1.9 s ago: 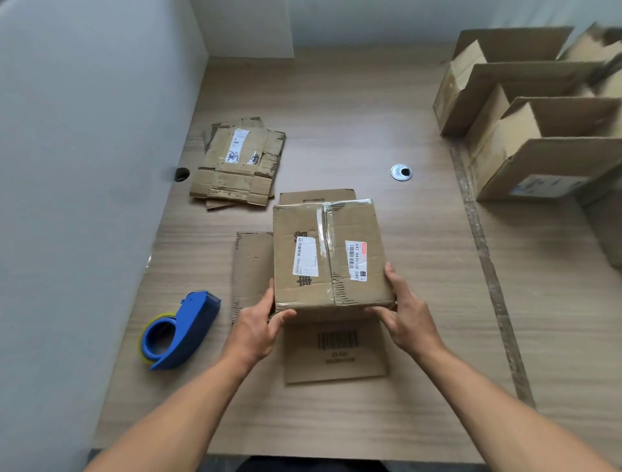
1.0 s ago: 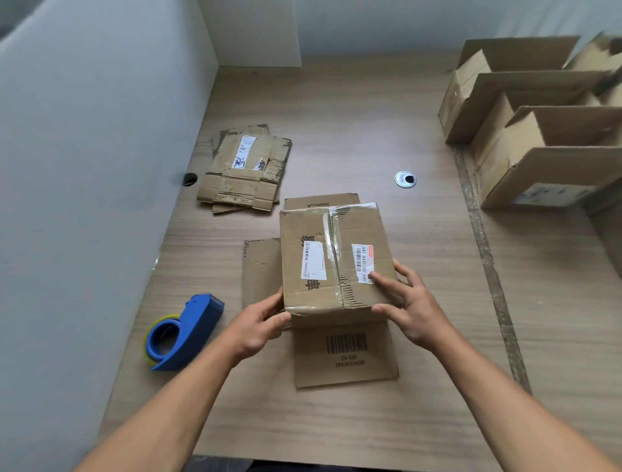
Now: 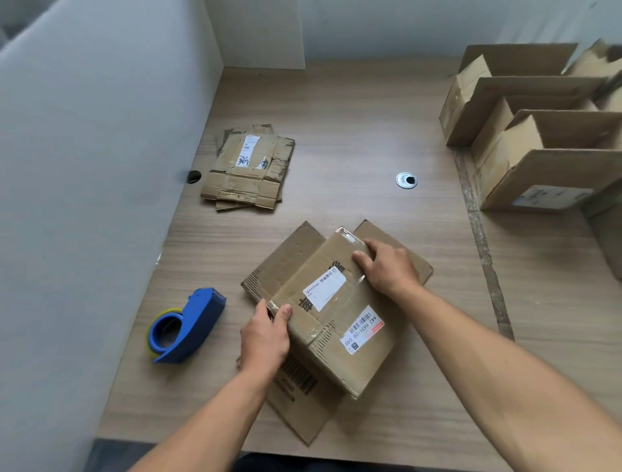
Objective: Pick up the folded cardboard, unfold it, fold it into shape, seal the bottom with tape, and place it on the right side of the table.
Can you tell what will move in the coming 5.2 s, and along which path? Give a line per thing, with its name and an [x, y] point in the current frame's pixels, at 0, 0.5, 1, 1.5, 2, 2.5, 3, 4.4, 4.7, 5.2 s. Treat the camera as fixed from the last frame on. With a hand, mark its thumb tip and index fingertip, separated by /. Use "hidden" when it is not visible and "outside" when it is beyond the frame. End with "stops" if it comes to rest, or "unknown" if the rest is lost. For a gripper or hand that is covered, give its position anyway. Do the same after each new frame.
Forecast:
large cardboard box with CONBA print: [335, 313] [347, 305] [363, 283] [371, 288] [367, 276] [370, 275] [361, 298] [353, 301] stops
left hand: [287, 302]/[276, 302] [279, 286]/[282, 289] [342, 265]/[269, 207] [338, 274]/[276, 189] [297, 233]/[288, 201] [309, 304]/[301, 272] [299, 319]/[267, 267] [294, 313]/[271, 309] [298, 312]/[285, 293] [274, 350]/[270, 306]
right hand: [354, 252]/[362, 241] [372, 259]/[393, 224] [381, 253]/[422, 218] [369, 273]/[440, 211] [449, 221]/[416, 245] [471, 256]/[425, 254] [426, 309]/[419, 274] [428, 321]/[416, 290] [440, 326]/[415, 295] [406, 386]/[396, 338]

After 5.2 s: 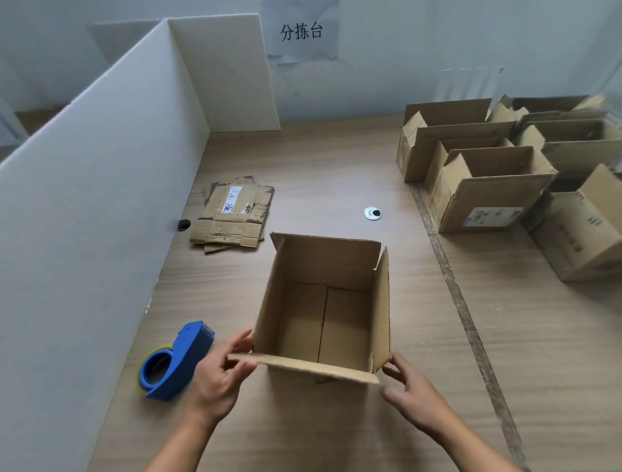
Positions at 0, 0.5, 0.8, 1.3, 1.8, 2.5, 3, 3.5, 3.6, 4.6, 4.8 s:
large cardboard box with CONBA print: [324, 309] [326, 306] [328, 298] [376, 308] [484, 318] [506, 266] [480, 252] [489, 249] stops
left hand: [255, 358]/[251, 323] [242, 313]/[245, 292] [272, 345]/[278, 327] [312, 323]/[312, 299] [367, 324]/[370, 292] [469, 267]/[445, 256] [482, 271]/[456, 262] [412, 294]/[405, 278] [397, 302]/[389, 284] [202, 259]/[200, 249] [204, 245]/[202, 234]
right hand: [383, 394]/[372, 350] [353, 372]/[369, 327] [365, 353]/[368, 327] [400, 370]/[441, 323] [534, 394]/[581, 355] [574, 312]/[610, 276] [552, 291]/[560, 278] [533, 318]/[530, 323] [505, 318]/[504, 324] [247, 247]/[255, 240] [233, 242]/[236, 226]

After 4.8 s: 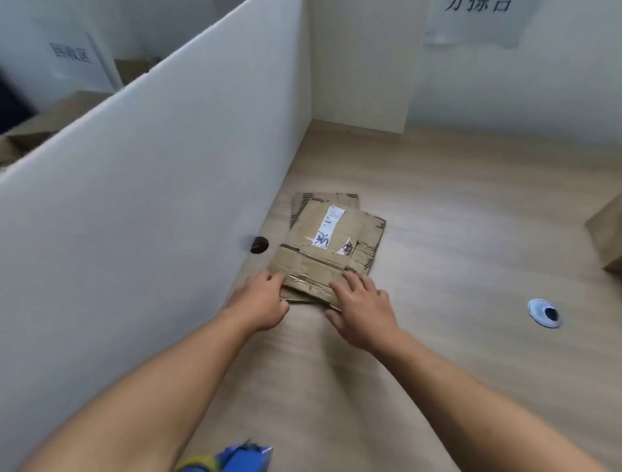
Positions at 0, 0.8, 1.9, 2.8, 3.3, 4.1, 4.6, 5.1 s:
small worn cardboard box: [328, 251] [352, 280] outside outside outside outside outside outside
blue tape dispenser: [231, 459] [231, 459] [231, 459] [231, 459] [231, 459] [233, 459] [238, 438] outside
left hand: [284, 298]/[283, 276] [297, 292]/[299, 253] outside outside outside/[322, 457] outside/[236, 437] outside/[219, 407] outside
right hand: [326, 308]/[332, 280] [372, 322]/[359, 308] outside outside outside outside outside outside

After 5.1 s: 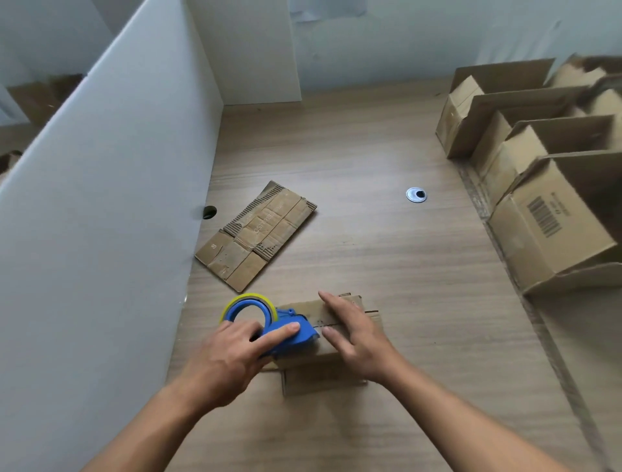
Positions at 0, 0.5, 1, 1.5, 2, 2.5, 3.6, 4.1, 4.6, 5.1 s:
blue tape dispenser: [272, 328] [289, 329] [289, 329] [290, 329] [290, 328] [291, 325] [202, 334] [211, 338] [217, 356] [219, 359]
left hand: [274, 349]/[294, 316] [280, 362]/[308, 316] [279, 361]/[307, 314] [278, 365]/[308, 312] [279, 362]/[309, 310] [286, 341]/[308, 308] [207, 331]/[243, 313] [221, 331]/[255, 318] [232, 346]/[261, 330] [235, 344]/[263, 329]
right hand: [323, 328]/[319, 290] [330, 321]/[326, 322] [398, 318]/[403, 329] [372, 320]/[389, 337] [364, 325]/[369, 339] [335, 336]/[339, 290] [340, 345]/[314, 311] [339, 345]/[315, 314] [286, 379]/[297, 334] [349, 335]/[350, 315]

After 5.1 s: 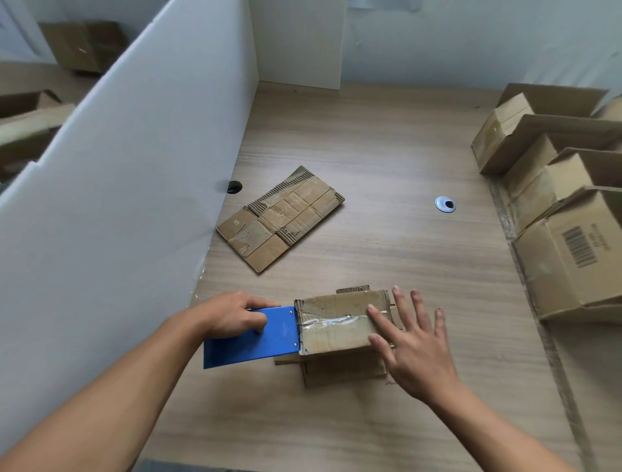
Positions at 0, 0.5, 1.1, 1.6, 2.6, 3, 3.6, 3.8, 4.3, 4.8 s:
small worn cardboard box: [343, 331] [347, 330] [357, 335] [375, 329] [373, 323] [372, 323] [373, 325] [372, 326] [357, 314] [363, 306]
blue tape dispenser: [253, 337] [257, 342] [268, 345] [294, 361] [291, 363] [309, 357] [308, 365] [274, 359] [259, 355] [273, 336]
left hand: [263, 324]/[291, 313] [268, 328]/[294, 313] [278, 329]/[305, 316] [307, 349]/[315, 321] [304, 352]/[315, 335] [316, 337]/[312, 329] [314, 344]/[310, 336] [287, 340]/[287, 327] [270, 343]/[264, 307] [275, 330]/[274, 289]
right hand: [373, 333]/[373, 312] [301, 361]/[310, 331] [399, 325]/[409, 312] [356, 351]/[354, 321] [347, 352]/[345, 327] [344, 353]/[344, 329] [347, 352]/[352, 327] [346, 350]/[351, 311] [322, 349]/[336, 311] [346, 339]/[342, 311]

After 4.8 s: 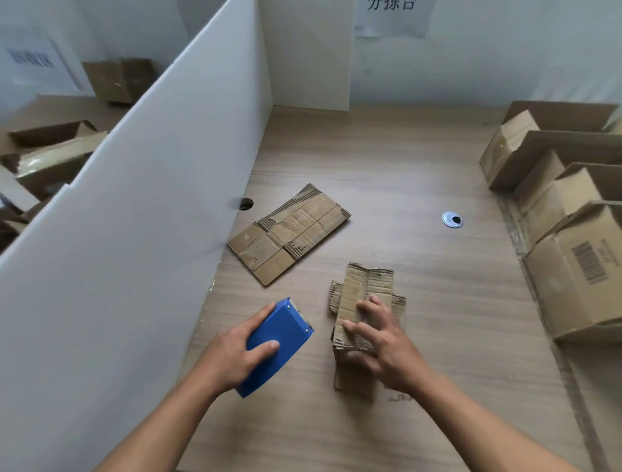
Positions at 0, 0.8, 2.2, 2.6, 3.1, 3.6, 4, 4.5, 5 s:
blue tape dispenser: [273, 346] [313, 327] [322, 323] [322, 327] [314, 335] [303, 347] [277, 342] [263, 332] [275, 336]
left hand: [275, 340]/[275, 300] [311, 349]/[330, 314] [312, 340]/[329, 297] [304, 336]/[323, 286] [311, 331]/[336, 292] [309, 343]/[335, 308] [289, 339]/[314, 315] [282, 329]/[304, 307] [294, 331]/[310, 312]
right hand: [346, 351]/[343, 324] [351, 313]/[350, 317] [366, 318]/[370, 324] [378, 316]/[382, 329] [416, 335]/[416, 349] [457, 313]/[456, 319] [488, 342]/[487, 348] [452, 365]/[446, 379] [394, 356]/[394, 376]

